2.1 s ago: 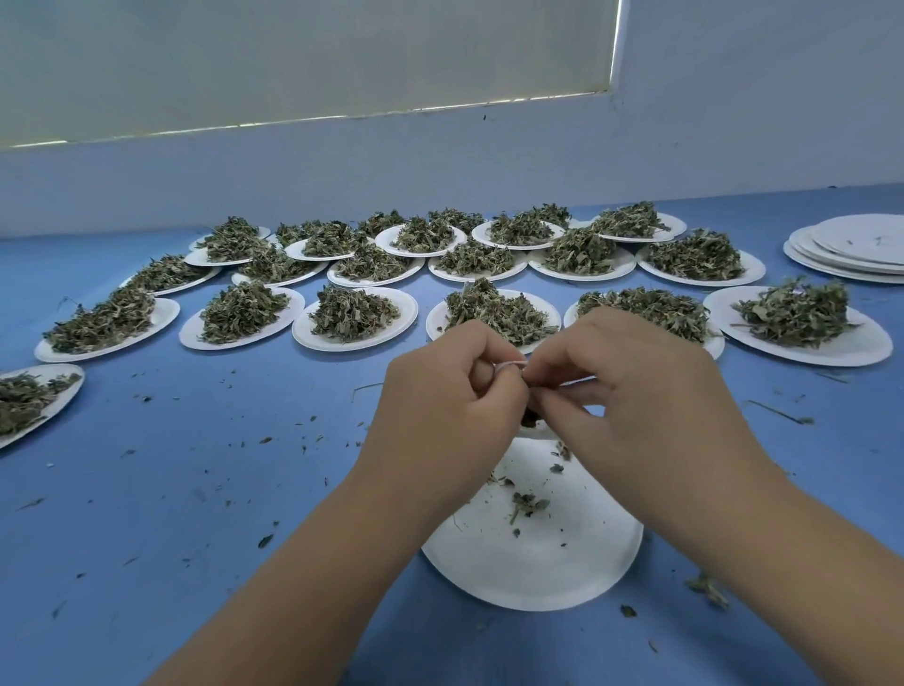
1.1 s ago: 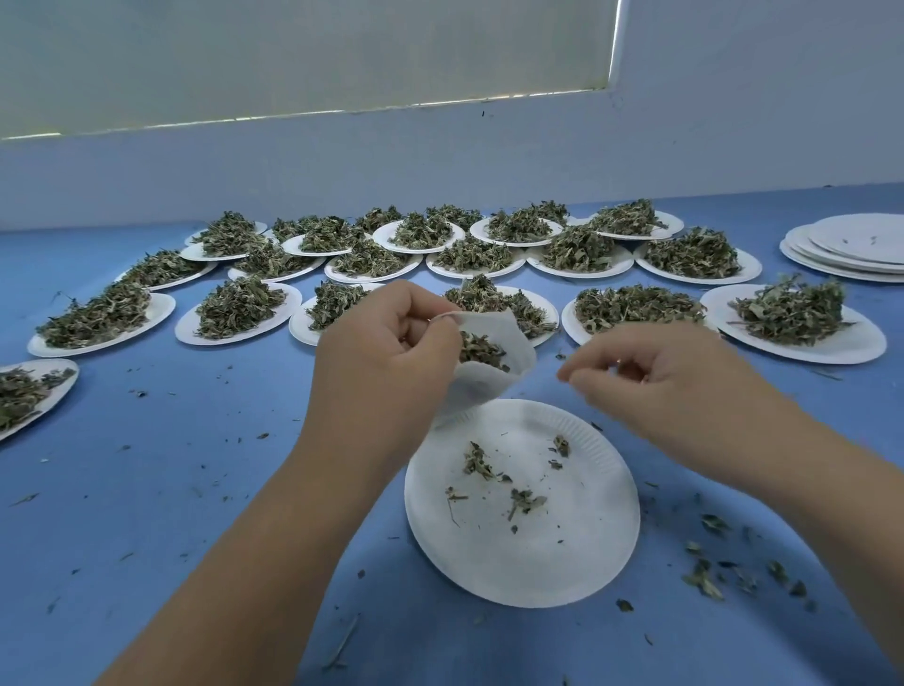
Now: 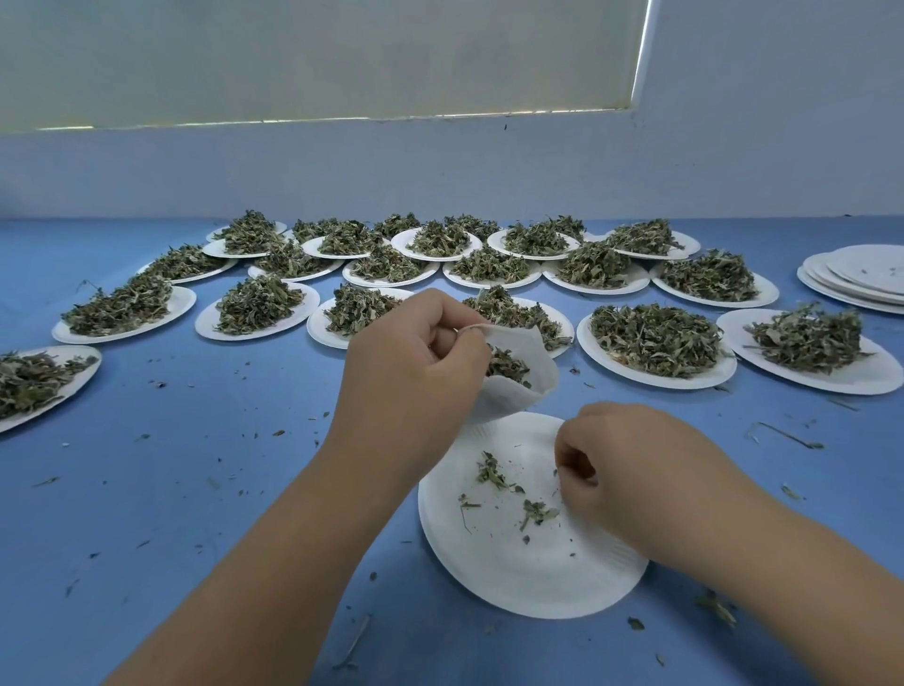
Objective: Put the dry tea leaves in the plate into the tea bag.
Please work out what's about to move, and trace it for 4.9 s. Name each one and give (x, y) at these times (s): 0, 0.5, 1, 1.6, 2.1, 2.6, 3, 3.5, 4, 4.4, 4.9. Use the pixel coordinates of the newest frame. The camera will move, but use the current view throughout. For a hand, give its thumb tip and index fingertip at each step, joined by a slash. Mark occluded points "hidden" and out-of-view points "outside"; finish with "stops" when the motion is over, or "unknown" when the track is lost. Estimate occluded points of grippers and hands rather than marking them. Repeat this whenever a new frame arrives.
white filled tea bag: (508, 375) (472, 360) (466, 357) (480, 369) (489, 372) (524, 400) (536, 391) (572, 418) (586, 424) (580, 421) (542, 408)
small pinch of dry tea leaves: (520, 495) (520, 495) (519, 494) (516, 509) (524, 452) (533, 385) hidden hidden hidden hidden hidden
left hand: (471, 330)/(495, 340) (436, 309)/(455, 316) (433, 312)/(451, 321) (447, 322)/(466, 331) (457, 334)/(481, 340) (500, 360)/(524, 367) (493, 352)/(519, 363) (566, 393)/(580, 401) (572, 395)/(597, 401) (557, 379)/(577, 393) (498, 345)/(520, 350)
right hand: (553, 451)/(551, 466) (545, 473)/(492, 451) (504, 511)/(444, 487) (518, 500)/(484, 511) (529, 419)/(523, 430) (526, 390)/(530, 382) (542, 360)/(538, 340) (541, 404)/(550, 411) (542, 405)/(553, 416) (530, 421)/(501, 397) (524, 447)/(502, 331)

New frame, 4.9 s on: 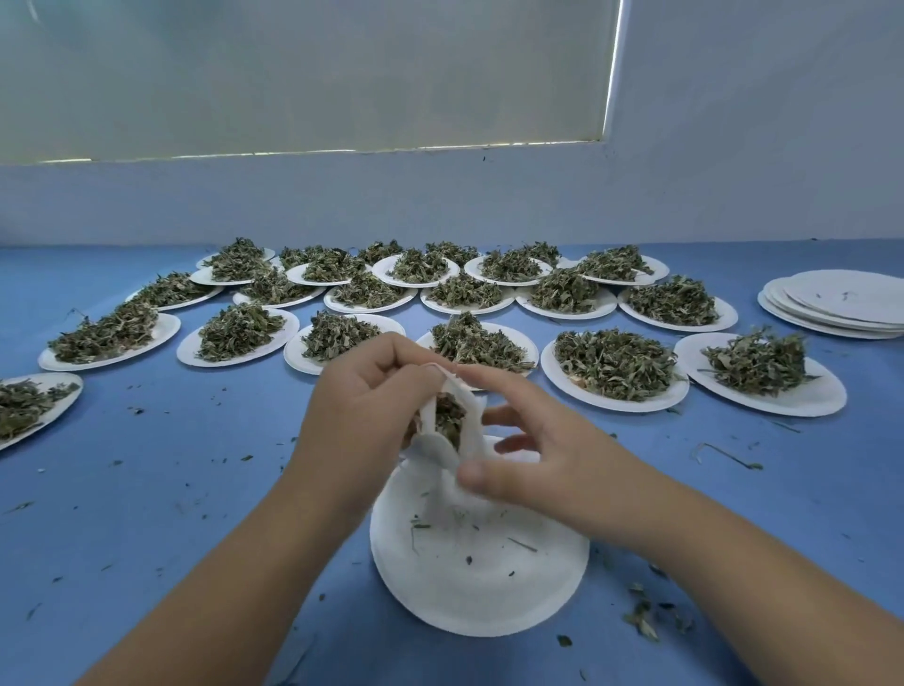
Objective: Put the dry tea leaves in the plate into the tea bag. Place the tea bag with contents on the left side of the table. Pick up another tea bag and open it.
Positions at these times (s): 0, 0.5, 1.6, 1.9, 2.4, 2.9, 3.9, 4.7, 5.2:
white filled tea bag: (449, 438) (483, 391) outside outside outside outside stops
white paper plate with crumbs: (479, 537) (479, 537) (479, 537) (479, 537) (479, 537) (479, 537) (482, 527) (841, 350) (852, 292)
left hand: (435, 377)/(454, 382) (429, 350)/(456, 378) outside outside outside outside (410, 460)/(399, 427) (683, 416)/(703, 434) (690, 429)/(701, 437)
right hand: (449, 473)/(444, 363) (468, 427)/(470, 394) outside outside outside outside (570, 474)/(600, 504) outside outside

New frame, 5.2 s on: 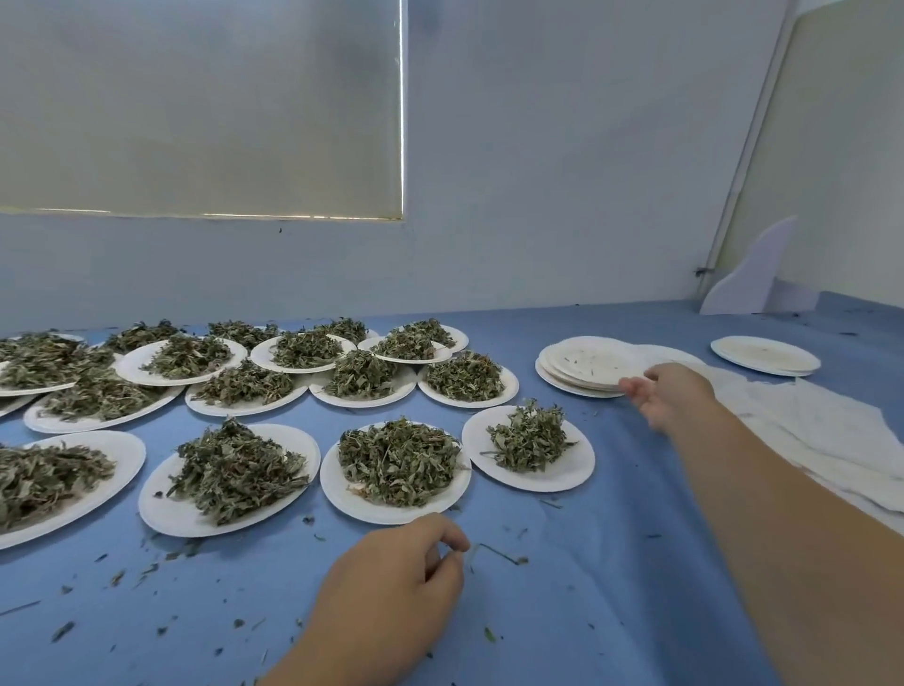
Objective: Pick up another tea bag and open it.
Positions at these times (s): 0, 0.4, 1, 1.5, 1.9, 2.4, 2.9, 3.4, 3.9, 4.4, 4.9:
white drawstring tea bag: hidden hidden (815, 584) (816, 565) (535, 683) outside outside outside outside (345, 613) (497, 530)
left hand: (460, 542)/(470, 549) (461, 545)/(473, 561) (461, 570)/(478, 597) (445, 581)/(468, 606) (323, 569)/(351, 588) outside unknown
right hand: (638, 379)/(637, 375) (623, 391)/(616, 392) (706, 526)/(737, 539) (742, 538)/(754, 556) (499, 601)/(532, 647) outside outside outside outside (419, 520)/(392, 548) (526, 447)/(512, 452)

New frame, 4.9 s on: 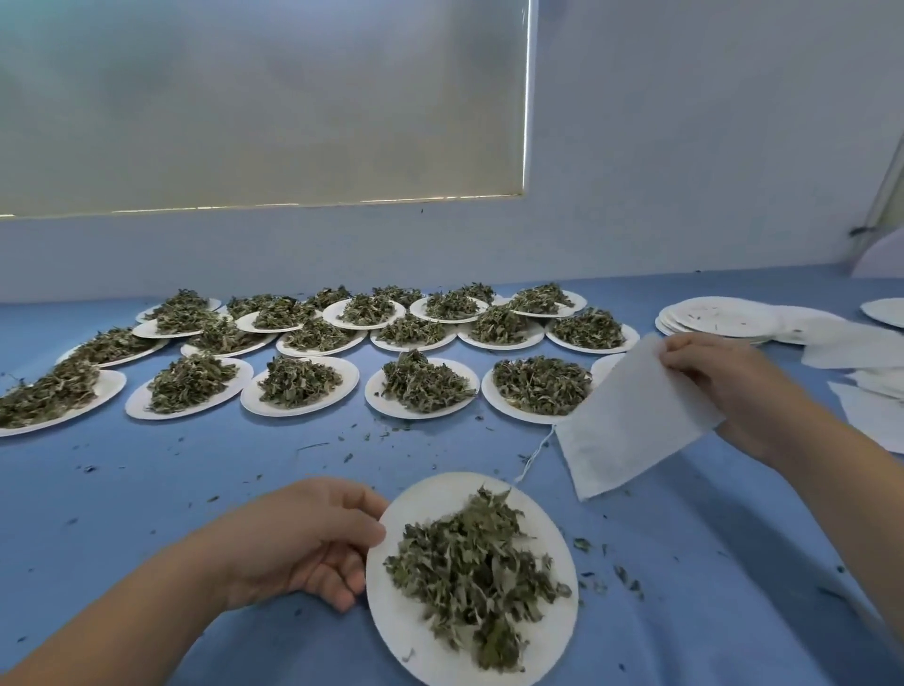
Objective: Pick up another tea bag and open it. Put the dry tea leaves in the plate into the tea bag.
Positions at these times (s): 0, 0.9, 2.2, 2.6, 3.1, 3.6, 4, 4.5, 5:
white drawstring tea bag: (636, 417) (424, 363) (443, 426) (448, 436) (387, 385) (386, 412) (390, 430) (397, 415) (421, 427)
white paper plate with tea leaves: (472, 583) (497, 591) (497, 591) (497, 591) (497, 591) (479, 547) (481, 533) stops
heap of dry tea leaves: (476, 573) (497, 584) (497, 584) (497, 584) (497, 584) (481, 541) (477, 522) stops
left hand: (387, 541)/(403, 540) (413, 377)/(417, 385) (451, 424)/(424, 447) (443, 419)/(426, 431) (356, 369)/(357, 382) (353, 408)/(359, 418) (352, 398)/(360, 407) (364, 403)/(373, 403) (406, 403)/(419, 411)
right hand: (660, 359)/(651, 358) (475, 324)/(467, 308) (452, 423)/(451, 355) (466, 442)/(442, 391) (505, 476)/(538, 485) (495, 467)/(510, 475) (400, 416)/(401, 399) (387, 427)/(384, 377) (420, 411)/(423, 393)

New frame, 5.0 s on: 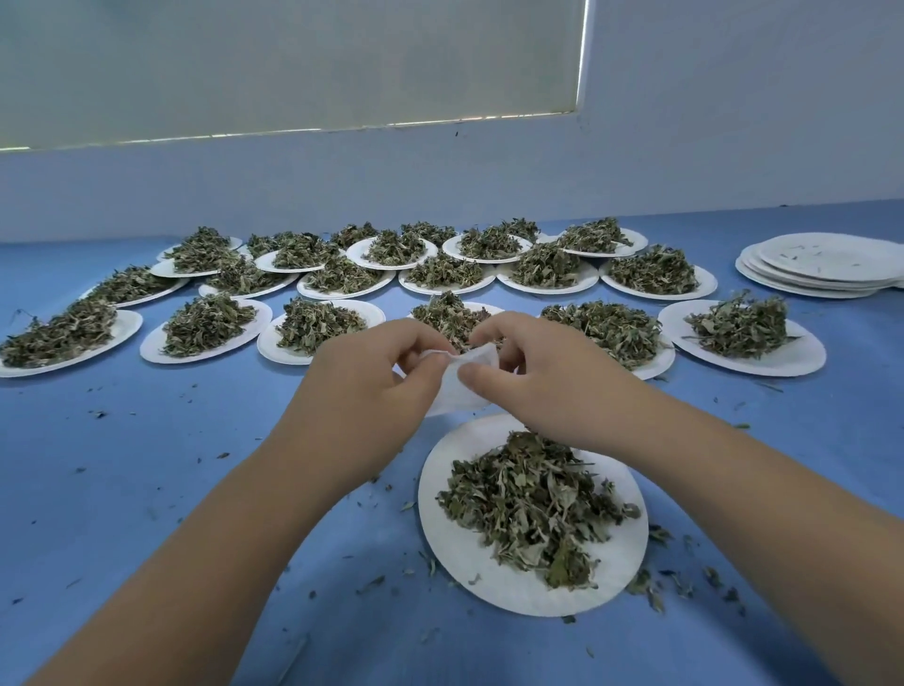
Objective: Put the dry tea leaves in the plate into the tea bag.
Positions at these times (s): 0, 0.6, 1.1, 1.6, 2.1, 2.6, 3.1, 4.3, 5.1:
white drawstring tea bag: (459, 382) (476, 414) (476, 412) (476, 415) (481, 420) (480, 422) (502, 413) (500, 428) (477, 394)
left hand: (440, 352)/(457, 363) (456, 384)/(463, 391) (455, 389)/(460, 400) (479, 397)/(482, 407) (478, 394)/(487, 408) (468, 390)/(476, 407) (489, 395)/(500, 411) (485, 389)/(498, 405) (460, 352)/(469, 369)
right hand: (457, 362)/(461, 340) (476, 473)/(484, 435) (500, 441)/(503, 440) (485, 426)/(499, 388) (480, 430)/(492, 427) (491, 425)/(491, 414) (485, 411)/(508, 401) (489, 420)/(501, 395) (490, 428)/(480, 414)

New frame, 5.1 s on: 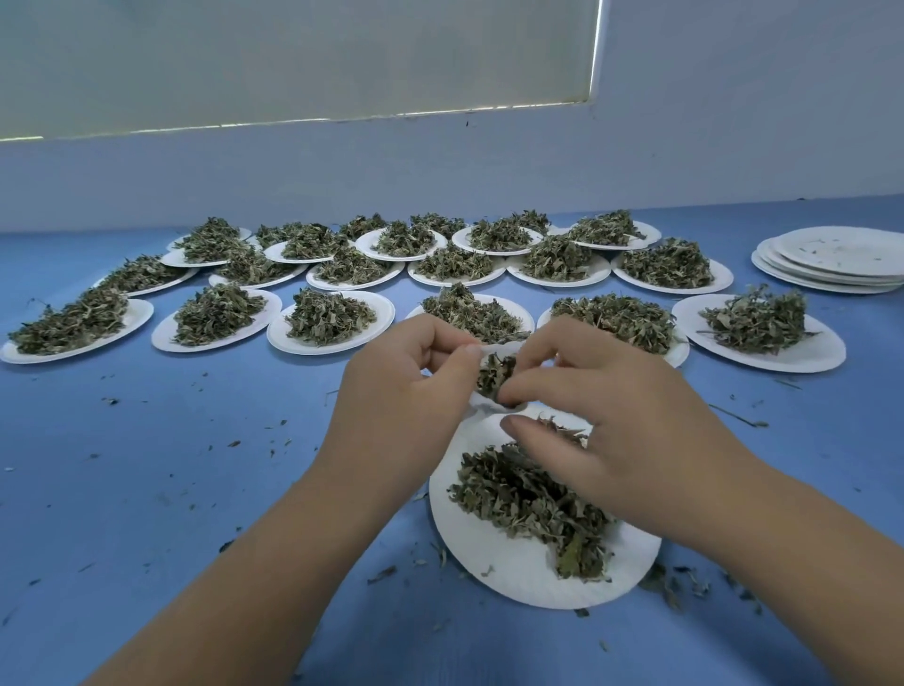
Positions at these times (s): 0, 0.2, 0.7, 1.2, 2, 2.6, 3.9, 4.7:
white drawstring tea bag: (492, 385) (499, 385) (480, 371) (487, 376) (486, 368) (515, 408) (518, 416) (518, 416)
left hand: (474, 342)/(484, 359) (490, 353)/(504, 369) (452, 328)/(467, 340) (458, 340)/(472, 351) (457, 338)/(472, 350) (493, 371)/(507, 385) (505, 375)/(519, 387) (507, 367)/(518, 388)
right hand: (505, 419)/(494, 405) (501, 437)/(490, 421) (544, 415)/(530, 398) (559, 591)/(486, 474) (536, 521)/(500, 504) (536, 423)/(519, 397) (518, 410)/(519, 372) (552, 394)/(528, 390)

